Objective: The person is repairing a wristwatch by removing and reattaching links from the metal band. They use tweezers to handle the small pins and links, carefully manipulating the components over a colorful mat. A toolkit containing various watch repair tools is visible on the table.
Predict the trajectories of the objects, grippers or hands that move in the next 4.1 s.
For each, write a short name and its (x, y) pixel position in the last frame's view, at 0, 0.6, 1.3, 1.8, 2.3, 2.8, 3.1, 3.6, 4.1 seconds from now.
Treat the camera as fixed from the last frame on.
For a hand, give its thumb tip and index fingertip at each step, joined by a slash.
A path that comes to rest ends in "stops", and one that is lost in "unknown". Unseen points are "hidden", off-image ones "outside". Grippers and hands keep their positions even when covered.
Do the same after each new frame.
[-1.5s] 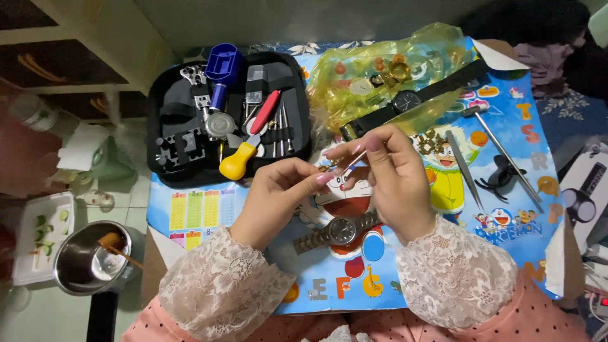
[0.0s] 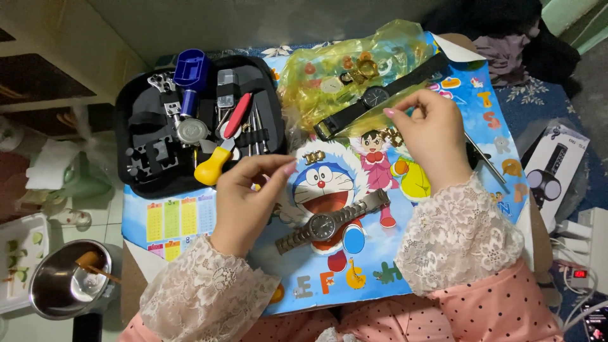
left hand: (293, 165)/(292, 157) (274, 155)/(273, 146) (283, 155)/(288, 153) (299, 165)/(316, 157) (298, 178)/(293, 135) (293, 168)/(298, 154) (282, 159)/(290, 152) (282, 160)/(294, 156) (281, 158)/(290, 162)
right hand: (391, 118)/(392, 114) (326, 162)/(315, 151) (336, 150)/(334, 148) (305, 174)/(298, 175) (330, 146)/(312, 120) (318, 155)/(308, 136) (314, 164)/(313, 148) (314, 168)/(302, 157) (317, 169)/(301, 159)

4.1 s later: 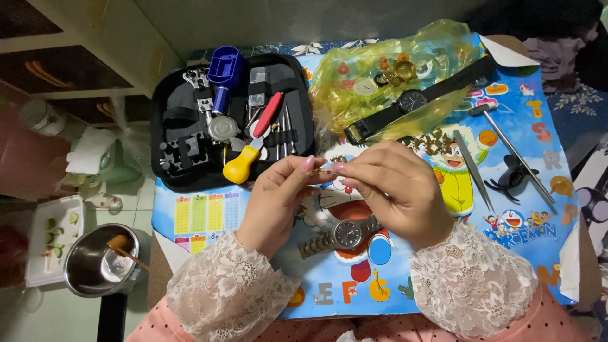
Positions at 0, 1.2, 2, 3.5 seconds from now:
thin metal pin tool: hidden (339, 167) (339, 166) (353, 160)
left hand: (310, 162)/(319, 166) (334, 180)/(333, 164) (335, 178)/(334, 159) (318, 167)/(327, 167)
right hand: (350, 178)/(334, 167) (357, 151)/(354, 172) (352, 155)/(348, 166) (377, 143)/(372, 166)

